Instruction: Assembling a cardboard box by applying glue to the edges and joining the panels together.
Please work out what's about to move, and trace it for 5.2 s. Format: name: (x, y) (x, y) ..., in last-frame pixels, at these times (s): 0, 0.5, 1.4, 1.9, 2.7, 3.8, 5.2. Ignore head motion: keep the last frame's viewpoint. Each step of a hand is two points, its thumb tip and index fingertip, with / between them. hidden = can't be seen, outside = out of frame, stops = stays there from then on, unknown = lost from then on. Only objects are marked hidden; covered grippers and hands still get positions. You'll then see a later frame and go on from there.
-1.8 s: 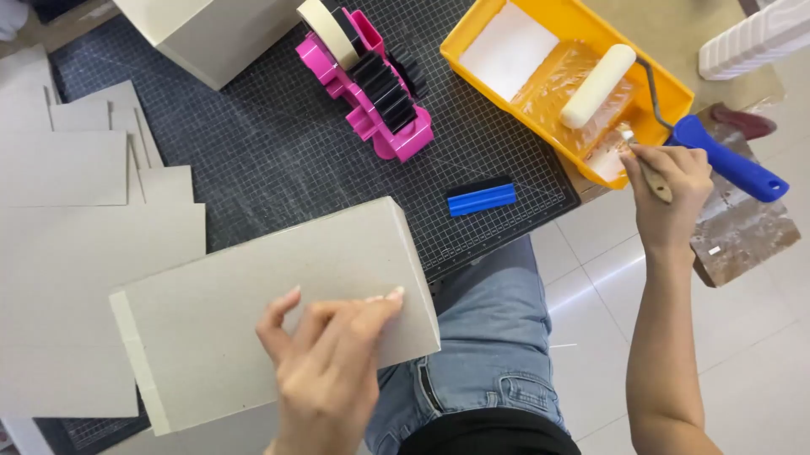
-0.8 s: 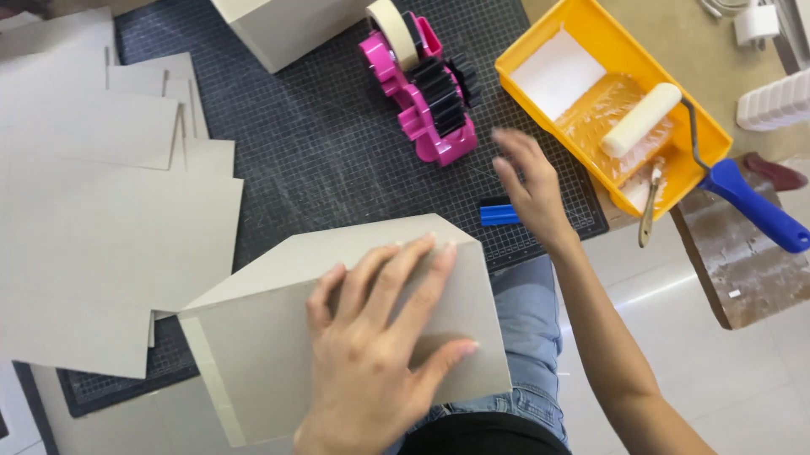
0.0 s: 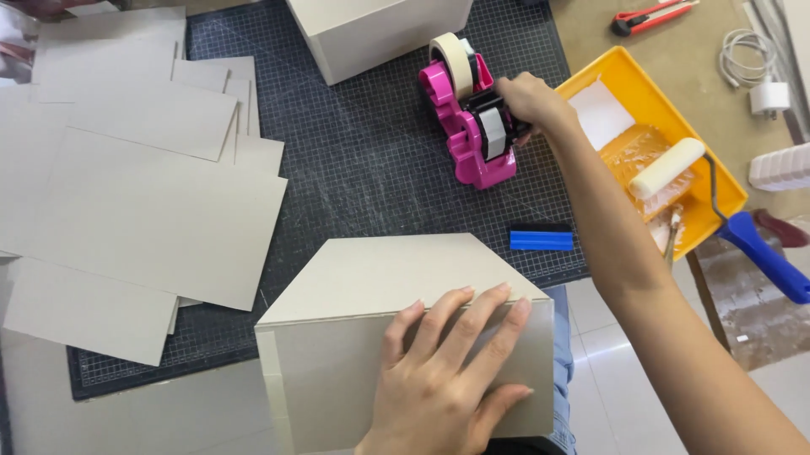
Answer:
grey cardboard box: (405, 341) (401, 358) (420, 363) (426, 357) (431, 350) (435, 349) (423, 278)
piece of masking tape: (492, 131) (493, 134) (565, 369) (563, 369) (562, 367) (564, 357) (543, 235)
left hand: (531, 377)/(525, 308) (529, 396)/(521, 322) (540, 415)/(550, 367) (543, 413)/(554, 359) (545, 408)/(555, 354) (552, 407)/(557, 350) (519, 292)/(535, 215)
right hand: (500, 83)/(505, 110) (494, 119)/(495, 123) (573, 365)/(587, 370) (569, 362)/(586, 370) (564, 360)/(584, 372) (551, 382)/(581, 361) (554, 171)/(553, 178)

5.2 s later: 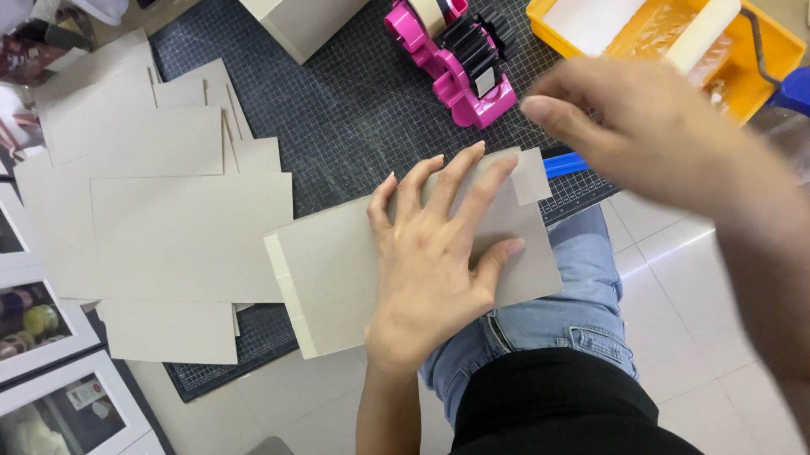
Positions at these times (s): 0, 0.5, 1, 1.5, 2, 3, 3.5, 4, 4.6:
grey cardboard box: (411, 253) (423, 238) (419, 230) (427, 228) (436, 228) (417, 253) (399, 255) (398, 247) (401, 245)
piece of masking tape: (485, 82) (485, 82) (485, 82) (485, 82) (485, 82) (484, 87) (563, 238) (542, 232) (543, 230)
left hand: (514, 243)/(511, 160) (520, 235)/(518, 156) (521, 224)/(519, 156) (526, 223)/(517, 160) (529, 229)/(520, 165) (514, 251)/(520, 230) (548, 303)/(517, 225) (544, 286)/(523, 213) (542, 285)/(521, 212)
right hand: (525, 104)/(533, 107) (534, 164)/(546, 199) (533, 164)/(530, 197) (529, 166)/(496, 154) (528, 143)/(495, 161) (489, 80)/(495, 78) (568, 222)/(585, 227) (545, 225)/(565, 229) (545, 223)/(565, 224)

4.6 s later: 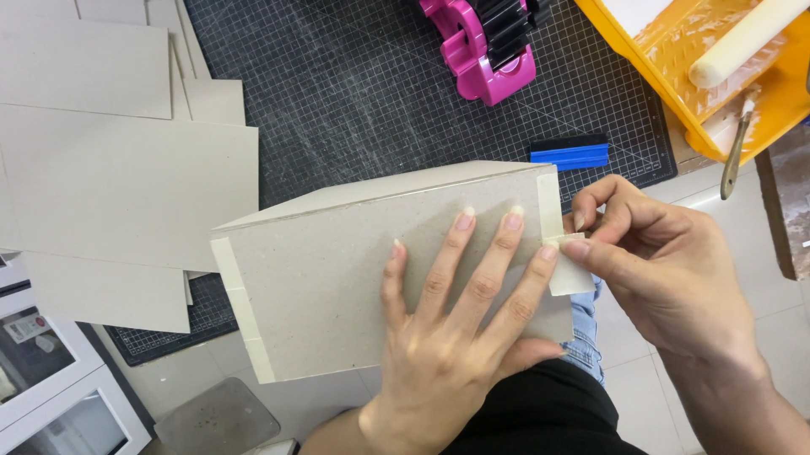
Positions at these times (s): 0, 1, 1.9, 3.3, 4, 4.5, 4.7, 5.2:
grey cardboard box: (392, 270) (392, 270) (397, 280) (407, 274) (445, 275) (438, 293) (422, 293) (429, 306)
pink tape dispenser: (481, 35) (481, 35) (481, 35) (481, 35) (481, 35) (481, 35) outside (467, 4)
piece of masking tape: (568, 264) (566, 265) (561, 271) (571, 260) (589, 261) hidden hidden hidden
left hand: (573, 358)/(551, 248) (572, 358)/(552, 243) (571, 357)/(523, 297) (571, 305)/(571, 263) (591, 317)/(582, 264) (578, 333)/(572, 271) (609, 371)/(568, 276) (640, 366)/(577, 305)
right hand: (568, 250)/(595, 258) (563, 258)/(586, 256) (545, 241)/(524, 157) (568, 250)/(552, 267) (560, 220)/(552, 239) (584, 83)/(564, 58) outside outside

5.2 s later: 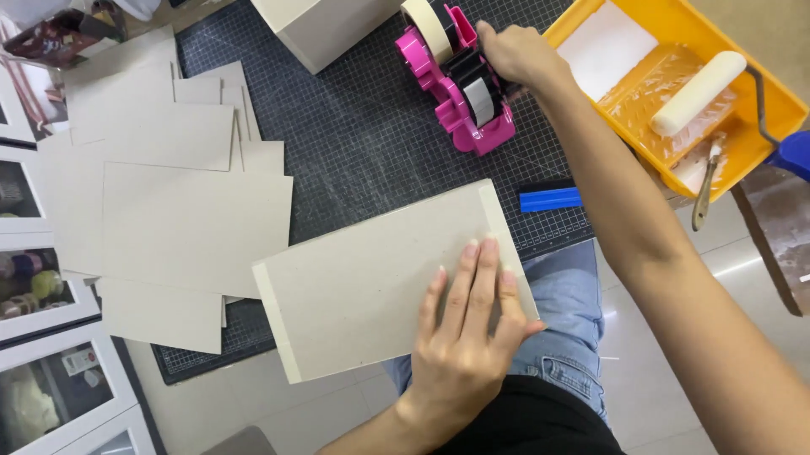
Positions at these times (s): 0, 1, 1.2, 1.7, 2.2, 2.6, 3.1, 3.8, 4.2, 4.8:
grey cardboard box: (395, 281) (372, 285) (372, 283) (376, 280) (377, 280) (376, 278) (377, 281) (377, 279) (377, 283) (396, 278)
pink tape dispenser: (456, 78) (474, 120) stops
piece of masking tape: (480, 101) (550, 311) (541, 309) (540, 308) (540, 309) (540, 308) (540, 310) (533, 297) stops
left hand: (549, 323)/(510, 284) (497, 313)/(497, 313) (497, 314)/(497, 307) (500, 309)/(500, 296) (496, 302)/(501, 296) (507, 310)/(503, 293) (505, 301)/(504, 296) (492, 298)/(504, 295) (485, 322)/(482, 349) (510, 311)/(524, 307)
right hand: (480, 18)/(500, 50) (544, 302)/(553, 307) (539, 300)/(548, 305) (535, 299)/(550, 305) (533, 297)/(549, 305) (534, 297)/(543, 303) (529, 303)/(543, 300) (504, 323)/(481, 181) (510, 298)/(468, 190) (551, 262)/(525, 266)

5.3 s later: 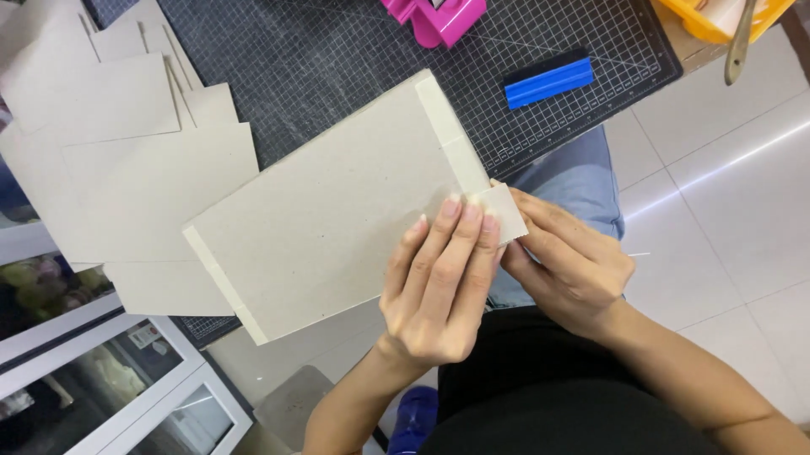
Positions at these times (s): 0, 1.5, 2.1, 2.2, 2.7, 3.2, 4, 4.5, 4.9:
grey cardboard box: (348, 209) (351, 210) (347, 212) (347, 211) (353, 213) (349, 216) (412, 191) (335, 221) (360, 213)
blue plastic squeegee: (548, 81) (548, 81) (548, 81) (548, 81) (548, 81) (548, 81) (567, 91) (579, 97) (483, 166)
piece of masking tape: (504, 215) (491, 207) (481, 207) (481, 205) (494, 211) (489, 212) hidden hidden hidden
left hand: (484, 234)/(494, 220) (492, 209)/(494, 212) (477, 221)/(493, 217) (478, 218)/(494, 215) (486, 214)/(499, 213) (497, 224)/(498, 217) (499, 295)/(529, 246) (430, 304)/(408, 289) (481, 261)/(428, 250)
right hand: (498, 230)/(500, 218) (504, 192)/(513, 230) (505, 188)/(508, 226) (503, 188)/(511, 211) (501, 184)/(496, 197) (511, 201)/(500, 192) (563, 60)/(560, 28) (593, 102)/(570, 63) (498, 152)/(480, 129)

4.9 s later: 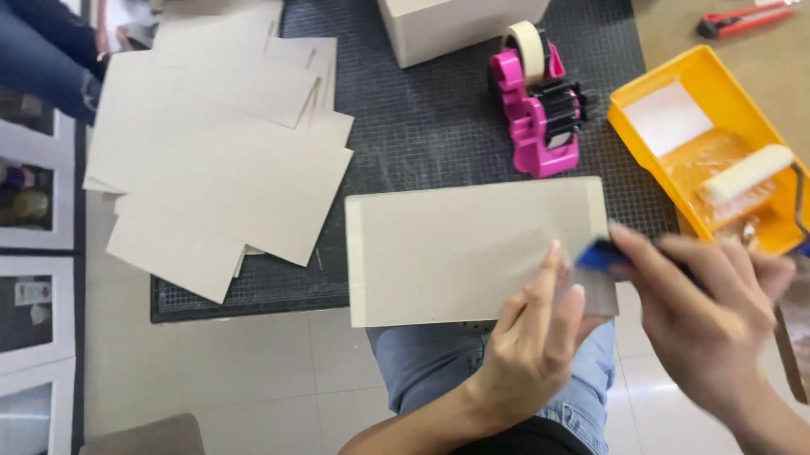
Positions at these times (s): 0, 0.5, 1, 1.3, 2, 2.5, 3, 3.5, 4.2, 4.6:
grey cardboard box: (478, 253) (486, 249) (456, 247) (459, 250) (482, 254) (475, 234) (429, 207) outside outside outside
blue plastic squeegee: (607, 257) (672, 207) (624, 272) (624, 191) hidden hidden (585, 239) stops
large grey cardboard sheet: (240, 179) (240, 179) (240, 179) (240, 179) (240, 179) (240, 179) (240, 179) (240, 179) (259, 193) (344, 181)
grey cardboard sheet: (175, 250) (175, 250) (175, 250) (175, 250) (175, 250) (175, 250) (175, 250) (175, 250) (194, 292) (298, 332)
left hand: (608, 316)/(578, 289) (647, 299)/(607, 226) (596, 197)/(587, 157) (596, 196)/(588, 156) outside (360, 320)/(326, 324) (291, 286)/(268, 281) (293, 279)/(282, 271) (319, 257)/(330, 261) (401, 362)/(383, 369)
right hand: (620, 252)/(620, 231) (679, 205)/(681, 195) (615, 260)/(621, 263) (627, 187)/(624, 190) (609, 258)/(622, 220) (592, 276)/(577, 227) (498, 293)/(527, 229) outside (392, 226)/(381, 210) (458, 152)/(444, 99)

